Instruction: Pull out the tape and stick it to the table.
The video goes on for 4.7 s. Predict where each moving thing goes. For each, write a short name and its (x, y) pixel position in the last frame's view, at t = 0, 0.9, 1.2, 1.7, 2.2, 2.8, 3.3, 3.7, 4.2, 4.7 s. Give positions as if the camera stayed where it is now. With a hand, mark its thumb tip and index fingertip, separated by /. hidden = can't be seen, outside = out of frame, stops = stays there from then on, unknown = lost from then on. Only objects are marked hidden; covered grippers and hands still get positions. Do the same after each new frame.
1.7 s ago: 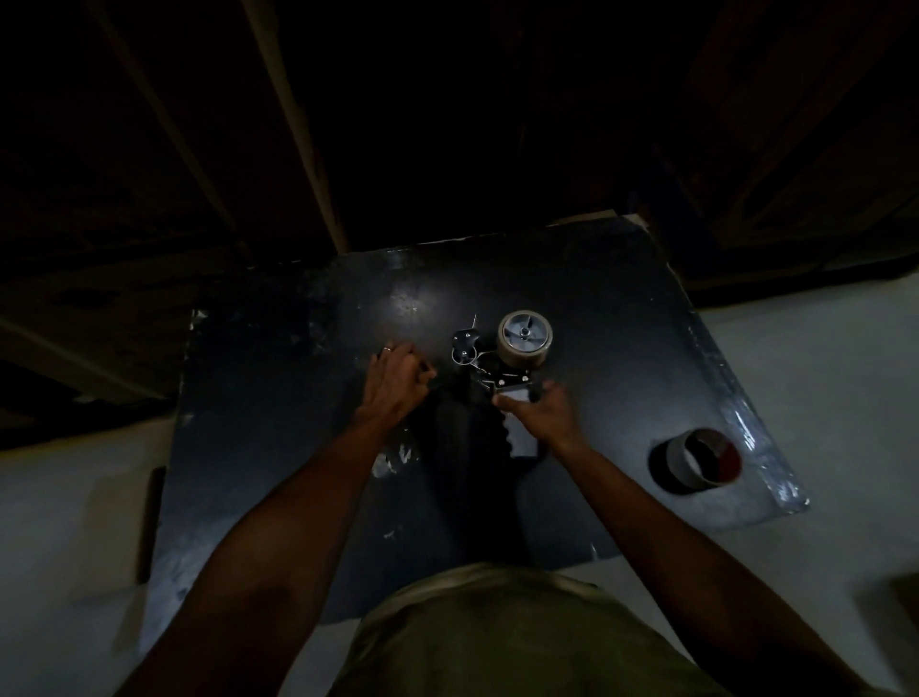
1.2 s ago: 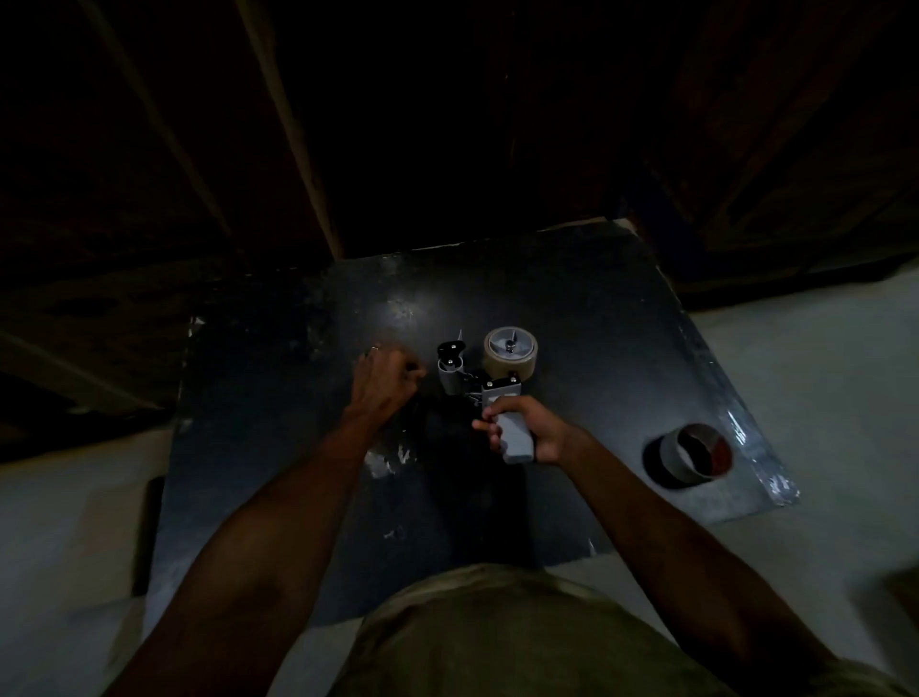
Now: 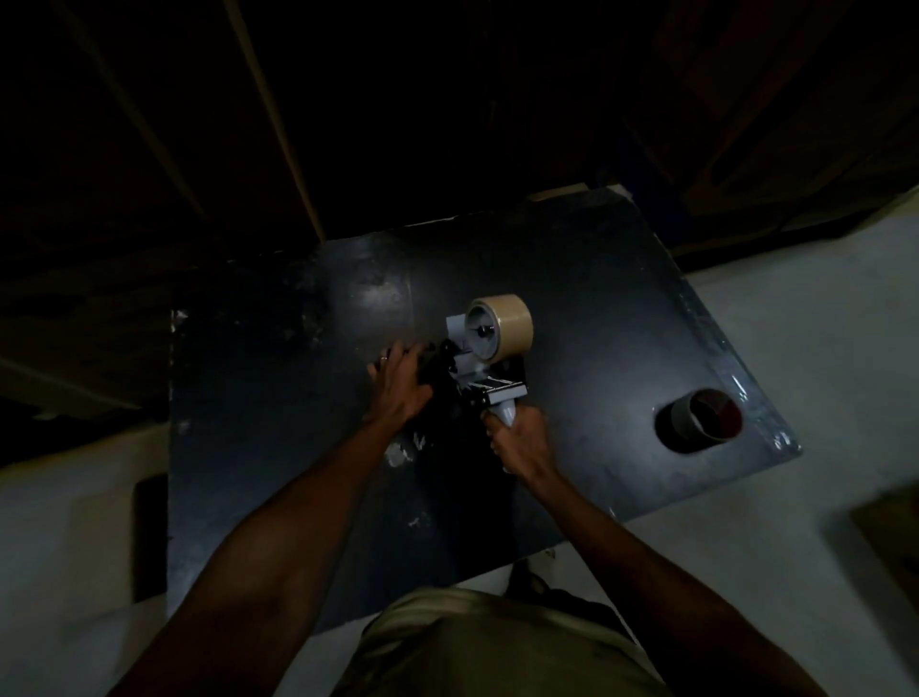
grey tape dispenser with tan tape roll: (491, 364) (506, 355) (499, 365) (494, 373) (495, 380) (496, 391) (505, 414) (504, 412) (506, 413) (515, 442)
left hand: (423, 389)/(423, 348) (455, 355)/(458, 346) (446, 367)/(452, 341) (438, 403)/(443, 351) (443, 402)/(452, 368) (448, 404)/(454, 368) (449, 401)/(455, 358) (453, 418)/(463, 389) (454, 418)/(458, 389) (458, 413)/(475, 377)
right hand: (481, 414)/(495, 433) (491, 406)/(495, 424) (486, 418)/(497, 434) (496, 432)/(514, 433) (487, 436)/(506, 448) (492, 451)/(512, 454) (507, 476)/(528, 478) (497, 463)/(499, 485) (503, 467)/(504, 479) (521, 507)/(526, 519)

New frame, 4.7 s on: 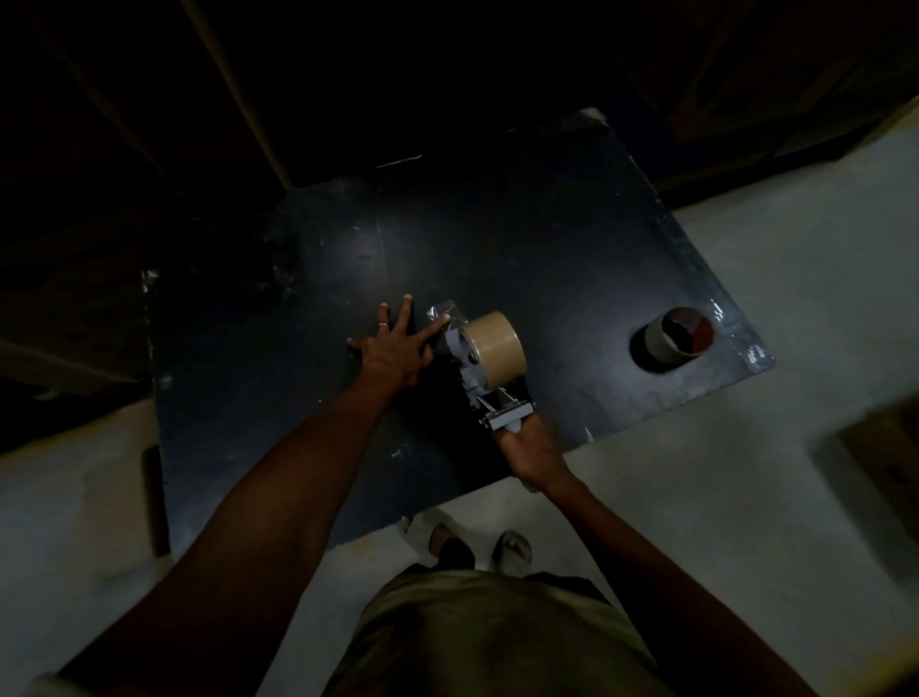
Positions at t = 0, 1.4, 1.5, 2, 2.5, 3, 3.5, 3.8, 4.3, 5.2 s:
grey tape dispenser with tan tape roll: (490, 372) (516, 422) (520, 427) (544, 479) (543, 471) (545, 485) (542, 480) (538, 480) (543, 480) (579, 517)
left hand: (432, 349)/(447, 312) (474, 430)/(473, 395) (475, 437)/(476, 402) (473, 433)/(480, 391) (483, 439)/(489, 401) stops
right hand: (498, 432)/(504, 443) (520, 484)/(525, 489) (522, 489)/(528, 499) (548, 544)/(552, 558) (539, 544)/(551, 555) (550, 563)/(559, 567) (552, 555)/(558, 568) (556, 550)/(567, 566) (559, 556)/(567, 569) (594, 593)/(603, 607)

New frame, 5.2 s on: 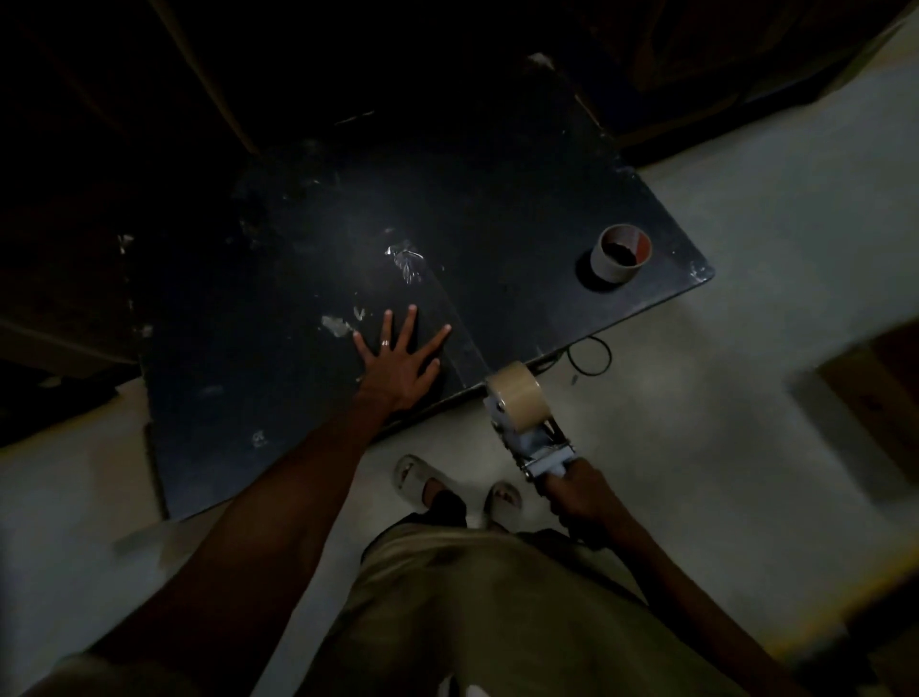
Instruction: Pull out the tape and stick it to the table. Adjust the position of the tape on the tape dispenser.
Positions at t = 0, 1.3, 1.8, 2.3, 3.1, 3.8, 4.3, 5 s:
grey tape dispenser with tan tape roll: (526, 418) (476, 279) (429, 216) (448, 187) (464, 183) (468, 178) (456, 178) (452, 171)
left hand: (438, 361)/(443, 325) (416, 280)/(423, 255) (372, 226)/(377, 208) (387, 206)/(394, 184) (396, 209)/(389, 203) (419, 213)/(426, 195) (401, 217)/(401, 214) (411, 203)/(389, 181)
right hand: (540, 481)/(548, 493) (471, 299)/(447, 316) (423, 233)/(398, 250) (440, 207)/(419, 221) (460, 201)/(438, 221) (456, 201)/(438, 214) (442, 205)/(426, 218) (430, 198)/(420, 205)

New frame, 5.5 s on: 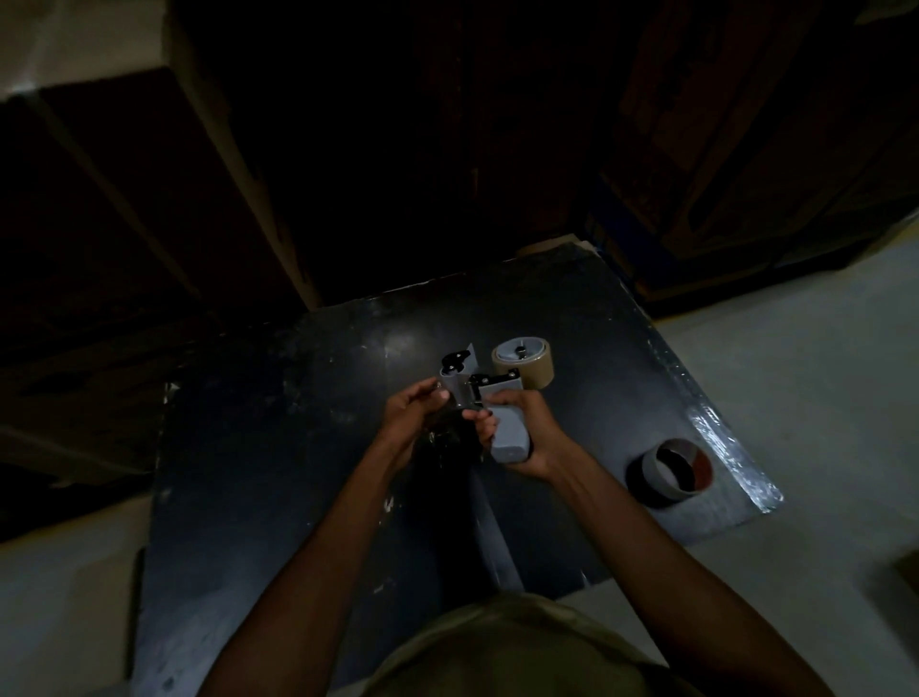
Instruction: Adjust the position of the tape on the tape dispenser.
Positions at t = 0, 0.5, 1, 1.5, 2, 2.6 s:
grey tape dispenser with tan tape roll: (498, 385) (486, 376) (488, 375) (497, 370) (485, 337) (477, 323)
left hand: (448, 397)/(442, 382) (420, 391)/(422, 391) (412, 388)/(412, 383) (403, 373)/(410, 369) (392, 388)/(402, 385) (395, 395)/(403, 393)
right hand: (485, 401)/(466, 413) (481, 385)/(459, 403) (493, 383)/(467, 402) (509, 377)/(483, 391) (481, 347)/(464, 360) (470, 343)/(454, 355)

